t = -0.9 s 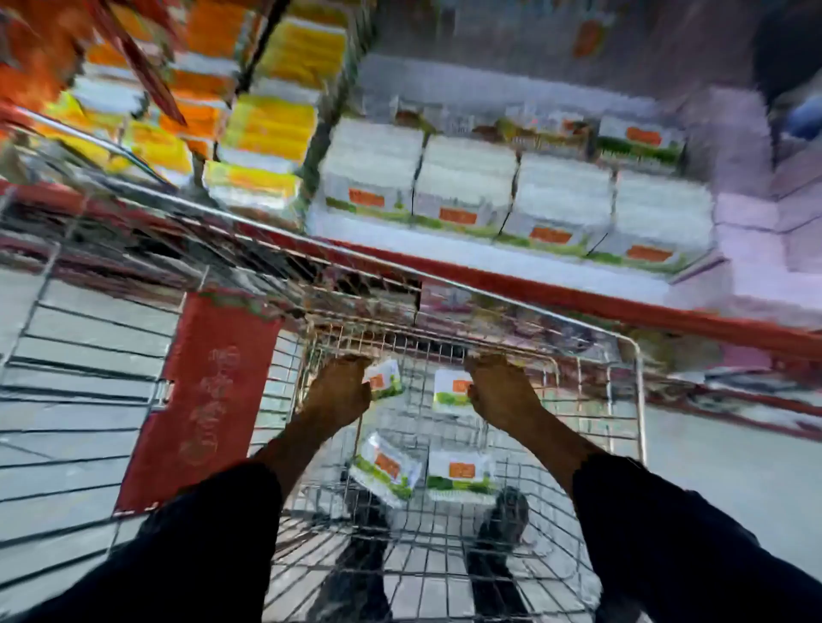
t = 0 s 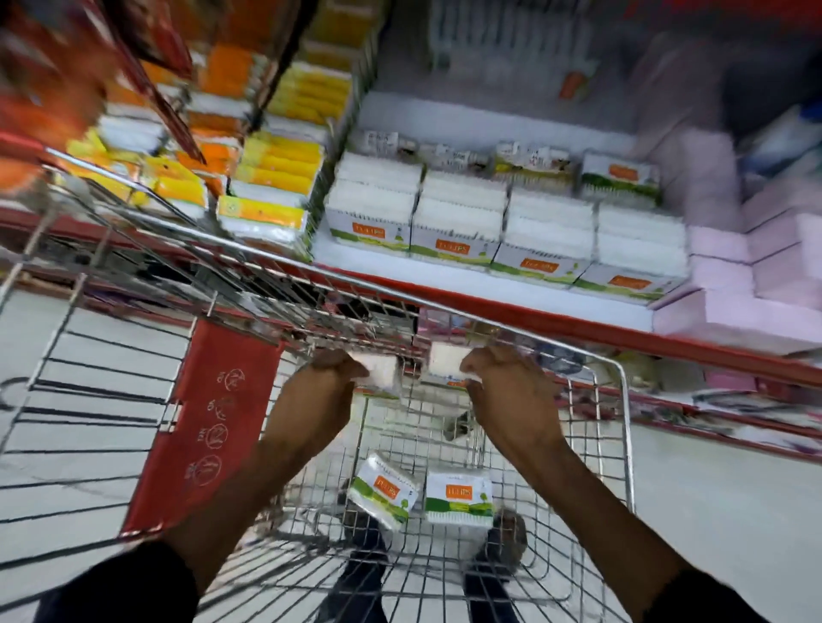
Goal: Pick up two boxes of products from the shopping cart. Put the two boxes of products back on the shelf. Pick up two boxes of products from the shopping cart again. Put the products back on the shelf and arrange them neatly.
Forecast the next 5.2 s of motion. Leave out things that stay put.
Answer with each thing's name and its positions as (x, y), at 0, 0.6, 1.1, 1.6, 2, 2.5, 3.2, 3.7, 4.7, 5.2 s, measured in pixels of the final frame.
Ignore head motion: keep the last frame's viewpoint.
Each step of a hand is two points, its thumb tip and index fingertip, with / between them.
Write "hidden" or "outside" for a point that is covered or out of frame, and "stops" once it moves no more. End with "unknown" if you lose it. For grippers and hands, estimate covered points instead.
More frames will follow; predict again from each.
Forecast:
white and green cotton swab box: (374, 372) (367, 229) (369, 250) (366, 251) (357, 246) stops
white and green cotton swab box: (451, 364) (449, 241) (435, 258) (438, 259) (447, 263) stops
white and green cotton swab box: (383, 491) (383, 491) (383, 491) (383, 491) (383, 491) (391, 507) (505, 358) (665, 265) (578, 280) (580, 279)
white and green cotton swab box: (459, 497) (459, 497) (459, 497) (459, 497) (459, 497) (458, 506) (605, 349) (696, 289) (633, 299) (625, 299)
left hand: (347, 387)/(366, 373) (335, 237)/(355, 221) (345, 251)/(368, 238) (354, 272)/(367, 243) (383, 469)/(402, 446) (373, 492)/(395, 483) (428, 376)/(459, 353) (574, 283)/(608, 265) (532, 302)/(570, 280) (527, 273)/(549, 246)
right hand: (476, 393)/(465, 375) (469, 264)/(463, 245) (452, 269)/(442, 254) (454, 280)/(450, 251) (459, 459)/(451, 439) (466, 481)/(458, 470) (613, 376)/(607, 350) (705, 318)/(696, 291) (651, 309)/(638, 289) (638, 303)/(629, 280)

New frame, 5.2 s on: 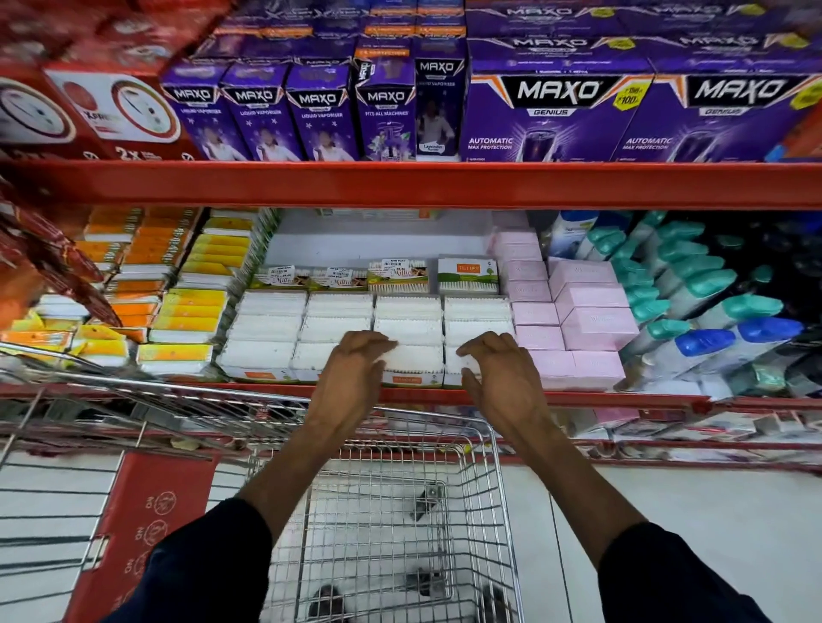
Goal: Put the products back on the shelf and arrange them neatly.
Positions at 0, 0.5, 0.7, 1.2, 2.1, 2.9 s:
white and green cotton swab box: (317, 361) (336, 361) (334, 363) (318, 364) (322, 360) (328, 363)
left hand: (379, 363)/(392, 340) (318, 368)/(334, 353) (317, 369)/(334, 355) (251, 375)/(264, 350) (269, 389)/(265, 354) (326, 409)/(321, 362)
right hand: (469, 371)/(460, 354) (400, 367)/(386, 356) (398, 366)/(384, 357) (338, 369)/(327, 350) (304, 393)/(308, 351) (400, 393)/(425, 343)

